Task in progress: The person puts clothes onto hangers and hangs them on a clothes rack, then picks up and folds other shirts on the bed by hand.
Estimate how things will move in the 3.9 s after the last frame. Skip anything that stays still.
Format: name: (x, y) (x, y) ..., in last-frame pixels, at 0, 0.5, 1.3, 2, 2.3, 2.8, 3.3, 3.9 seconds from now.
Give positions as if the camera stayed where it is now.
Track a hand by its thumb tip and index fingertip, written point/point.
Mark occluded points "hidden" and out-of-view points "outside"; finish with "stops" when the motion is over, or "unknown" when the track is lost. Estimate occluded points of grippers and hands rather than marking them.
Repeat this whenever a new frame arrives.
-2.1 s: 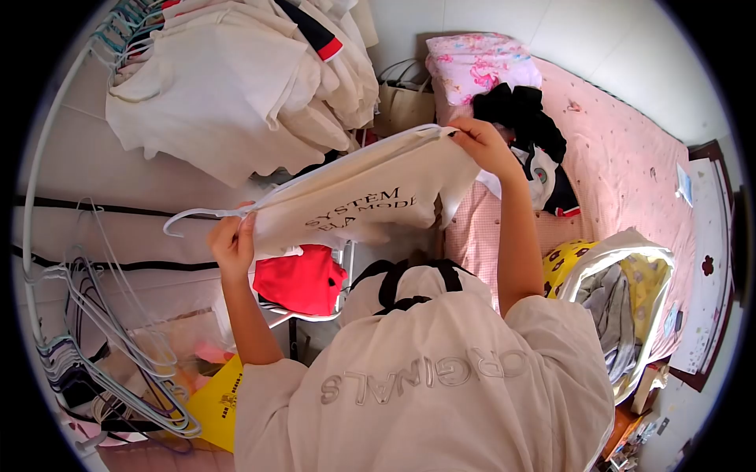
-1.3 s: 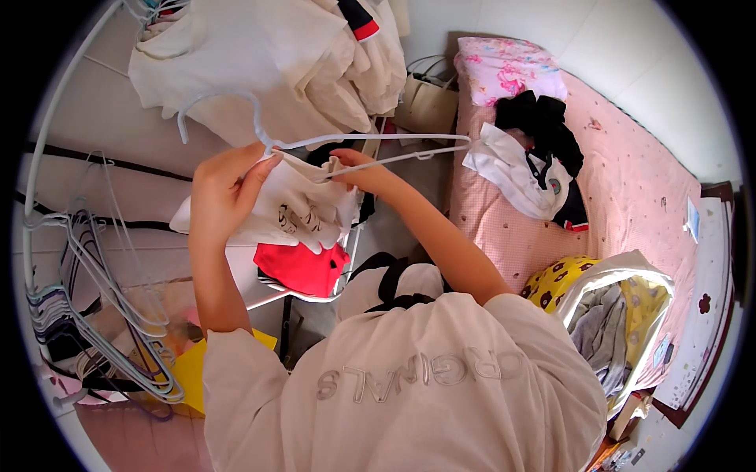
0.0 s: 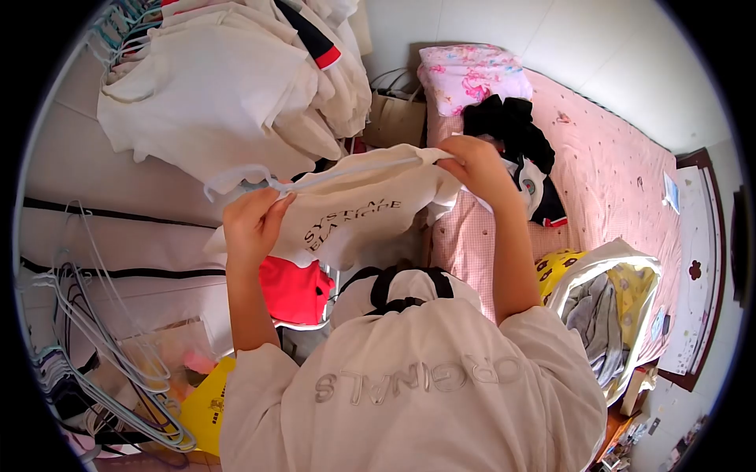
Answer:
white long-sleeve top with black lettering: (352, 210) (347, 192) (319, 191) (319, 208) (319, 207) (338, 181) (390, 147) (408, 123)
pale blue clothes hanger: (289, 186) (352, 120) (282, 140) (269, 168) (264, 168) (300, 115) (417, 41) (488, 16)
left hand: (287, 194)/(276, 199) (247, 182)/(245, 175) (213, 199)/(208, 201) (227, 204)/(221, 206) (225, 203)/(223, 203) (223, 195)/(211, 181) (288, 235)/(287, 227) (291, 243)/(273, 231)
right hand: (445, 163)/(439, 150) (434, 128)/(437, 125) (443, 123)/(445, 114) (426, 156)/(428, 145) (427, 158)/(425, 142) (464, 130)/(466, 128) (539, 113)/(540, 118) (574, 116)/(574, 123)

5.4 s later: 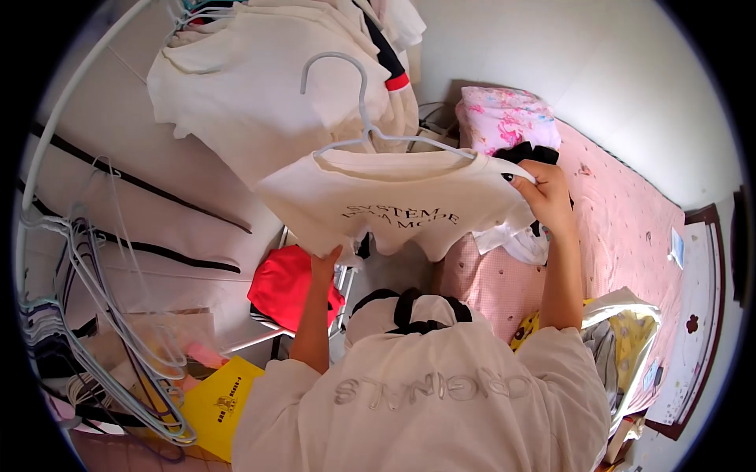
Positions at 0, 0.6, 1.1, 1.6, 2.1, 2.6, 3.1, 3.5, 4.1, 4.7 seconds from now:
white long-sleeve top with black lettering: (399, 209) (350, 199) (259, 158) (212, 112) (222, 117) (212, 118) (236, 120) (252, 116) (331, 141) (331, 141)
pale blue clothes hanger: (370, 132) (297, 100) (195, 62) (156, 26) (167, 39) (163, 44) stops
white polo shirt with navy and red trim: (520, 242) (520, 242) (520, 242) (520, 242) (520, 242) (520, 242) (520, 242) (520, 242) (520, 242) (586, 185)
left hand: (337, 246)/(333, 240) (309, 285)/(301, 282) (296, 271)/(295, 269) (284, 234)/(278, 222) (303, 226)/(297, 212) (278, 204)/(259, 191) (337, 230)/(334, 217) (388, 262)/(387, 252) (434, 259)/(434, 250) (461, 233)/(461, 210)
right hand: (513, 180)/(516, 181) (474, 146)/(475, 149) (373, 76)/(380, 83) (227, 11)/(248, 13) (232, 36)/(252, 33) (292, 89)/(302, 73) (383, 216)/(384, 209) (409, 239)/(411, 230) (471, 263)/(482, 252) (518, 238)/(531, 238)

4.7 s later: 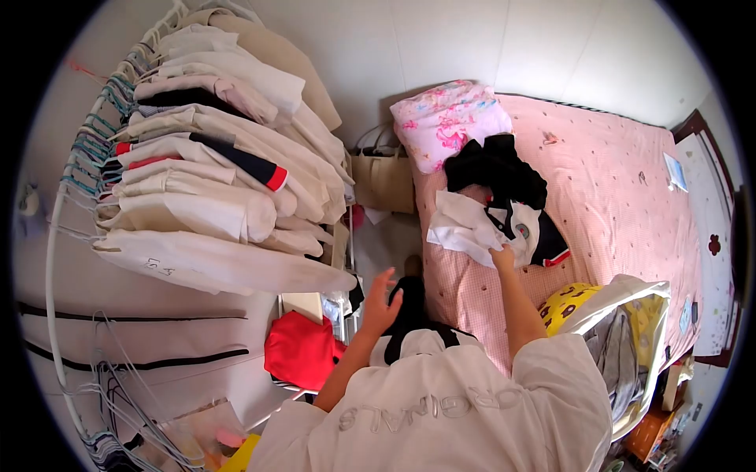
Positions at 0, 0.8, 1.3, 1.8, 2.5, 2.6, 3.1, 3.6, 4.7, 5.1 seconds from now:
white polo shirt with navy and red trim: (496, 230) (490, 237) (488, 241) (484, 242) (490, 249) (485, 255) (479, 260) (474, 260) (458, 263) (466, 270)
left hand: (400, 293)/(392, 271) (417, 297)/(418, 280) (426, 297)/(428, 286) (418, 293)/(418, 284) (476, 247)/(462, 226) (477, 254)/(464, 239) (456, 273)/(451, 263) (413, 280)/(413, 269) (396, 246)/(389, 243) (422, 266)/(421, 239)
right hand: (488, 251)/(504, 244) (474, 287)/(480, 285) (483, 261)/(491, 256) (491, 235)/(503, 226) (479, 325)/(486, 302) (479, 337)/(482, 313) (477, 300)/(500, 289) (513, 276)/(515, 261) (516, 245)/(521, 238) (495, 248)/(505, 205)

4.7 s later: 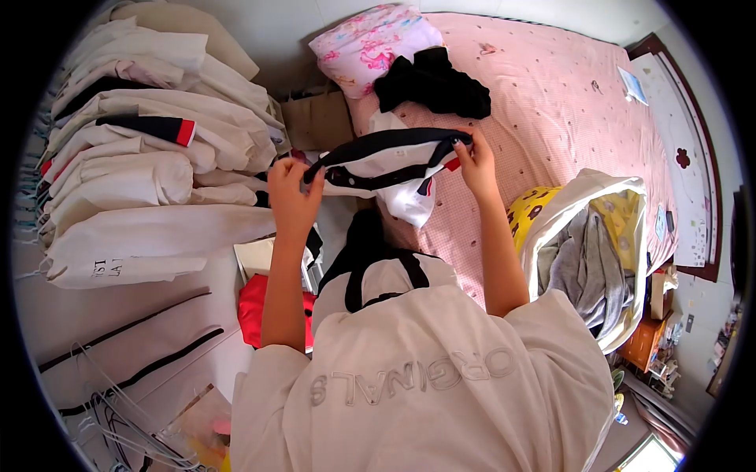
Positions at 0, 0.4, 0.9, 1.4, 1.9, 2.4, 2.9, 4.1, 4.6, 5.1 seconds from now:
white polo shirt with navy and red trim: (392, 169) (402, 174) (407, 182) (399, 186) (394, 182) (394, 176) (423, 181) (455, 180) (440, 189) (469, 127)
left hand: (316, 164)/(308, 163) (354, 182)/(347, 153) (374, 221)/(370, 206) (337, 204)/(332, 190) (339, 194)/(341, 182) (330, 169)/(328, 164) (352, 170)/(357, 163) (408, 177)/(410, 159) (356, 178)/(363, 161) (384, 119)/(382, 118)
right hand: (458, 141)/(461, 132) (429, 143)/(431, 93) (453, 168)/(441, 152) (450, 180)/(437, 165) (449, 178)/(453, 168) (464, 169)/(466, 162) (526, 213)/(528, 204) (549, 186)/(550, 171) (556, 237)/(560, 226) (553, 35)/(555, 39)

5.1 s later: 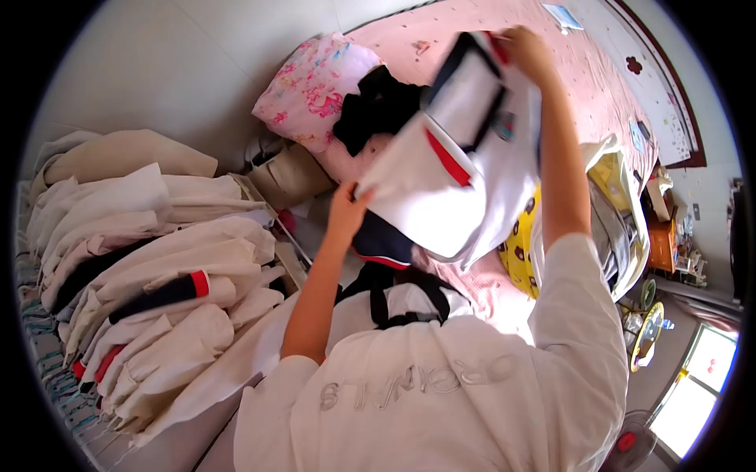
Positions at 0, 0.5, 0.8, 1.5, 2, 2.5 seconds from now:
white polo shirt with navy and red trim: (455, 171) (411, 156) stops
left hand: (374, 191)/(370, 187) (373, 234)/(369, 233) (426, 237)/(419, 241) (437, 244)/(429, 240) (412, 238)/(409, 237) (404, 234)/(397, 224)
right hand: (501, 38)/(502, 38) (448, 229)/(467, 226) (471, 210)/(484, 213) (486, 160)/(505, 165) (463, 196)/(462, 198) (461, 197)/(460, 198)

